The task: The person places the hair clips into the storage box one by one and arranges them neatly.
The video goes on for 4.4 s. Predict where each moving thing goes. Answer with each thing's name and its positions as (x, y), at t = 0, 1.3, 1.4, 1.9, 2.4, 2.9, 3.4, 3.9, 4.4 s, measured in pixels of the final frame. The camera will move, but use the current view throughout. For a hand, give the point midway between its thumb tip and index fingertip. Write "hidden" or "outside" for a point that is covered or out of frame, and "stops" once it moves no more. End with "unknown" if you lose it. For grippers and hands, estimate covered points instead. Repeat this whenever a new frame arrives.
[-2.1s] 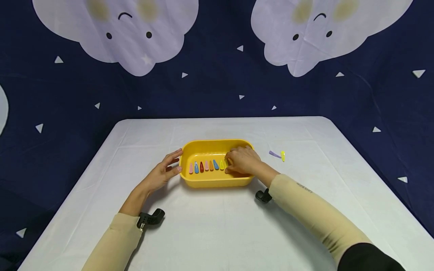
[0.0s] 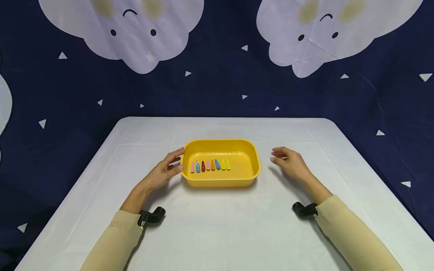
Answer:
yellow hair clip: hidden (284, 155) (284, 156) (285, 155) (285, 155) (285, 155) (284, 153) (278, 148) (263, 146)
right hand: (273, 153) (284, 154) (284, 154) (287, 154) (285, 155) (285, 156) (285, 153) (278, 149) (262, 147)

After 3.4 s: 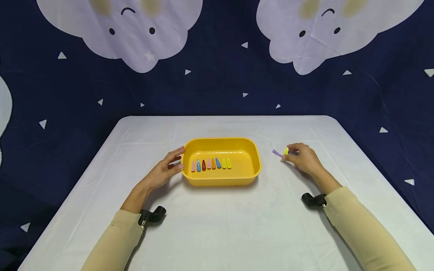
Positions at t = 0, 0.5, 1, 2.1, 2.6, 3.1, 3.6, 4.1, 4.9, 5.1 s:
yellow hair clip: (285, 151) (280, 146) (264, 145) (235, 152) (234, 157) (235, 161) stops
right hand: (286, 152) (280, 147) (263, 146) (236, 153) (234, 158) (233, 163) (234, 165) (233, 166) (232, 160) (232, 156)

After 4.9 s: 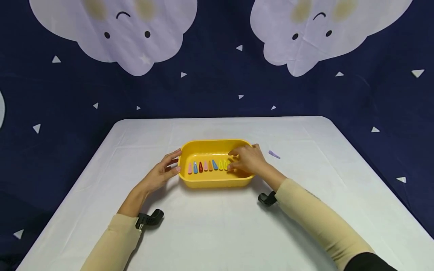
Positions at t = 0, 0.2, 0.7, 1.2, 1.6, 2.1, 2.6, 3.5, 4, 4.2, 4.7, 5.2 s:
right hand: (228, 161) (229, 157) (241, 144) (262, 147) (270, 155) (276, 154) stops

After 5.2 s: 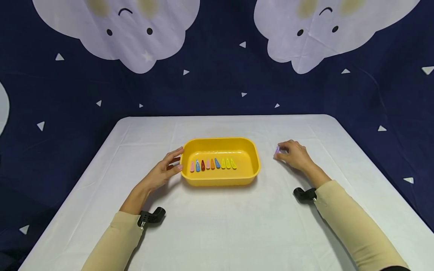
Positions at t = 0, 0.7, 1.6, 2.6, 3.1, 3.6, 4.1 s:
purple hair clip: (277, 151) (273, 143) (253, 148) (241, 156) (239, 160) stops
right hand: (278, 150) (272, 143) (252, 147) (241, 155) (238, 159) (238, 164) (238, 165)

